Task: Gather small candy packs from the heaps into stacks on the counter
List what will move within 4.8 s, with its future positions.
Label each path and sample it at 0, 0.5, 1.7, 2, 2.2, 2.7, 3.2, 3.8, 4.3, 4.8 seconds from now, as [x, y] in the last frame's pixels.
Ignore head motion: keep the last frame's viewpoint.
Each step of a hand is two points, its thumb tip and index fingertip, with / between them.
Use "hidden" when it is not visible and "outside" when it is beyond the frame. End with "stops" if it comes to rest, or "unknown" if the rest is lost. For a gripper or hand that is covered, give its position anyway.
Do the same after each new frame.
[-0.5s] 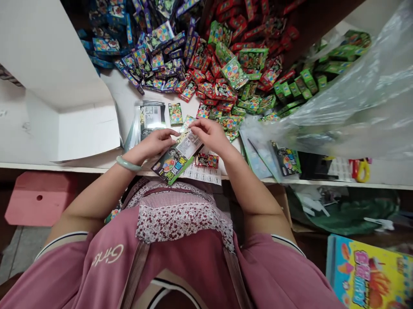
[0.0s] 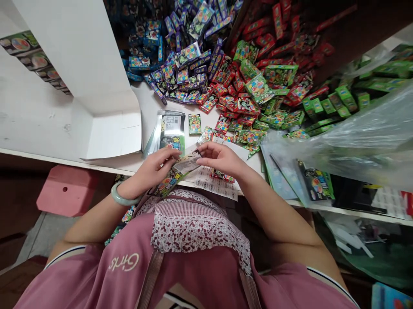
black and green printed candy pouch: [177, 173] [178, 154] [179, 173] [176, 178] [173, 178] [170, 181] [173, 177] [201, 173] [203, 174] [190, 176]
left hand: [174, 159]/[183, 157] [170, 157]/[174, 146] [172, 154]/[171, 141] [165, 146]/[168, 145] [165, 153]/[167, 152] [161, 161]/[163, 163] [162, 158]/[161, 155] [217, 146]/[212, 142] [209, 146]/[206, 144] [189, 149]/[189, 152]
right hand: [192, 164]/[194, 156] [182, 147]/[181, 151] [191, 154]/[192, 139] [189, 153]/[188, 150] [186, 157]/[188, 155] [177, 165]/[181, 163] [183, 163]/[179, 156] [222, 141]/[217, 142] [241, 138]/[244, 140] [192, 149]/[198, 150]

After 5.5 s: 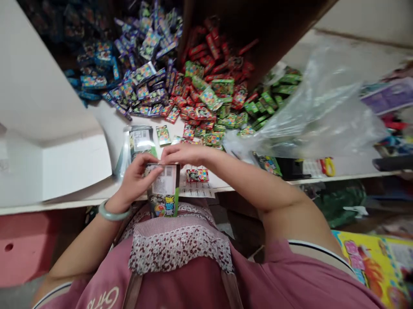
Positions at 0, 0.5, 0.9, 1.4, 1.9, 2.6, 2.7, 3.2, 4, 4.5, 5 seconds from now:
black and green printed candy pouch: [164, 189] [142, 169] [144, 159] [131, 157] [128, 160] [150, 160] [147, 158] [146, 165] [141, 166] [144, 165] [146, 165]
green candy pack: [211, 100] [212, 97] [207, 100] [155, 152] [154, 167] [184, 153] [182, 157] [172, 162] [169, 162] [161, 161] hidden
left hand: [163, 167]/[157, 161] [117, 149]/[109, 145] [119, 150]/[110, 148] [154, 157]/[146, 141] [152, 164]/[155, 157] [153, 175]/[159, 150] [153, 173]/[155, 145] [150, 183]/[151, 150] [150, 184]/[145, 151] [149, 179]/[140, 149] [150, 179]/[143, 152]
right hand: [159, 165]/[164, 162] [211, 102]/[216, 95] [207, 105]/[214, 107] [160, 163]/[159, 159] [162, 179]/[144, 157] [183, 167]/[178, 146] [182, 173]/[175, 150] [174, 174]/[164, 158] [171, 178]/[163, 159] [161, 171]/[156, 154] [163, 159]/[158, 147]

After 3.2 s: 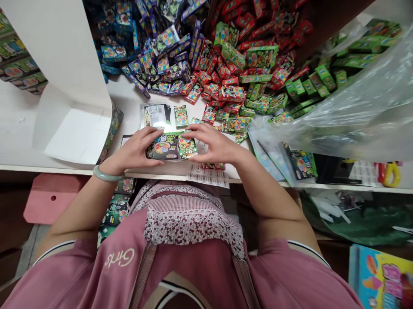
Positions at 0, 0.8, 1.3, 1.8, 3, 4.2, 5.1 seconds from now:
black and green printed candy pouch: [160, 147] [156, 147] [158, 146] [160, 147] [159, 143] [148, 138] [160, 147]
green candy pack: [187, 146] [182, 146] [176, 143] hidden hidden hidden hidden
red candy pack: [232, 94] [232, 94] [232, 94] [232, 94] [223, 97] [183, 110] [182, 142]
left hand: [163, 165]/[166, 132] [163, 166]/[160, 132] [162, 161]/[155, 130] [163, 161]/[158, 133] [164, 156]/[157, 128] [157, 152]/[144, 126] [163, 163]/[160, 136]
right hand: [188, 158]/[179, 140] [184, 162]/[178, 142] [174, 154]/[171, 136] [177, 142]/[174, 129] [218, 103]/[226, 93] [179, 124]/[178, 99] [182, 155]/[170, 136]

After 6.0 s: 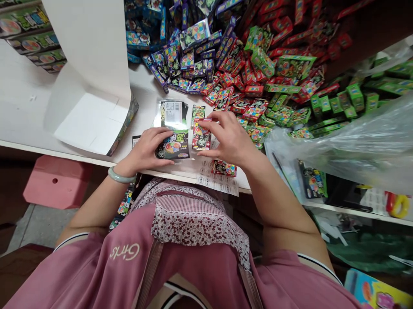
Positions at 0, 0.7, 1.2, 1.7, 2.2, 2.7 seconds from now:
red candy pack: [201, 136] [196, 146] [194, 147] [195, 149] [194, 148] [190, 146]
right hand: [194, 157]/[193, 127] [191, 167]/[189, 136] [192, 161]/[187, 132] [195, 163]/[186, 137] [192, 161]/[185, 135] [190, 146]/[177, 127]

